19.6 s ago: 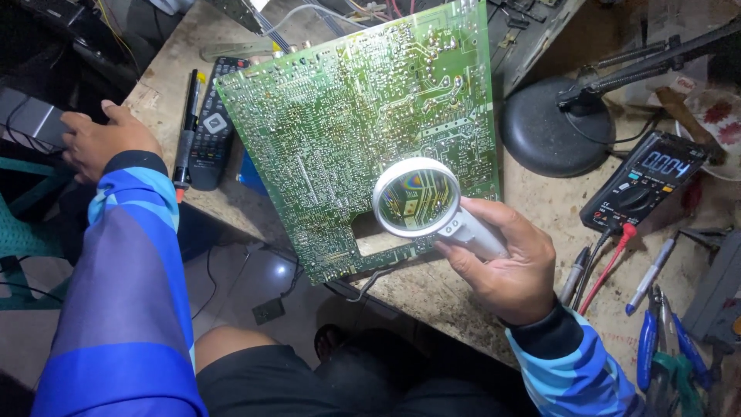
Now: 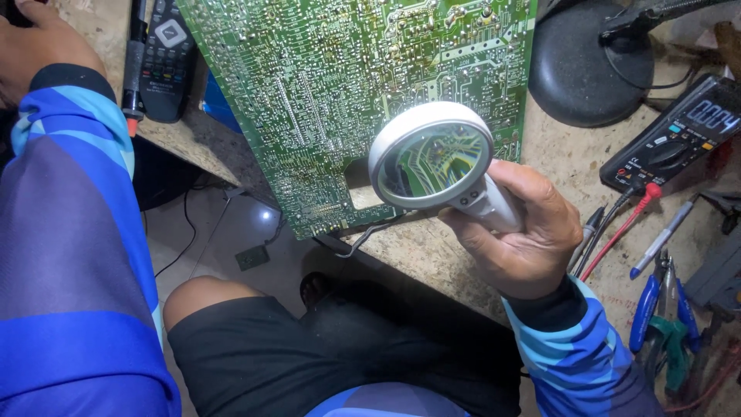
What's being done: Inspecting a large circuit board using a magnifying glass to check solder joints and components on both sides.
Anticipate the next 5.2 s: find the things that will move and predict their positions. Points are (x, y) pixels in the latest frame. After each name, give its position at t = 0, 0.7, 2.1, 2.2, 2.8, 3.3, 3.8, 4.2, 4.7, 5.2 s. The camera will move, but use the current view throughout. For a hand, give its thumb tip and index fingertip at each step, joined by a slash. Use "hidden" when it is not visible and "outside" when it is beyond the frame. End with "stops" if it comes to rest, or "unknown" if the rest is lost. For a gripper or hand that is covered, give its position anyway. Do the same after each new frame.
white handheld magnifying glass: (445, 168) (447, 165) (446, 164) (445, 164) (455, 163) (470, 148) (471, 146) (475, 140) (448, 156) (450, 167)
right hand: (444, 213)/(491, 168) (450, 211)/(496, 166) (451, 212)/(497, 164) (450, 210)/(495, 163) (460, 202)/(499, 161) (463, 184)/(504, 140) (465, 180)/(504, 138) (468, 174)/(508, 133) (453, 196)/(491, 152) (451, 209)/(495, 164)

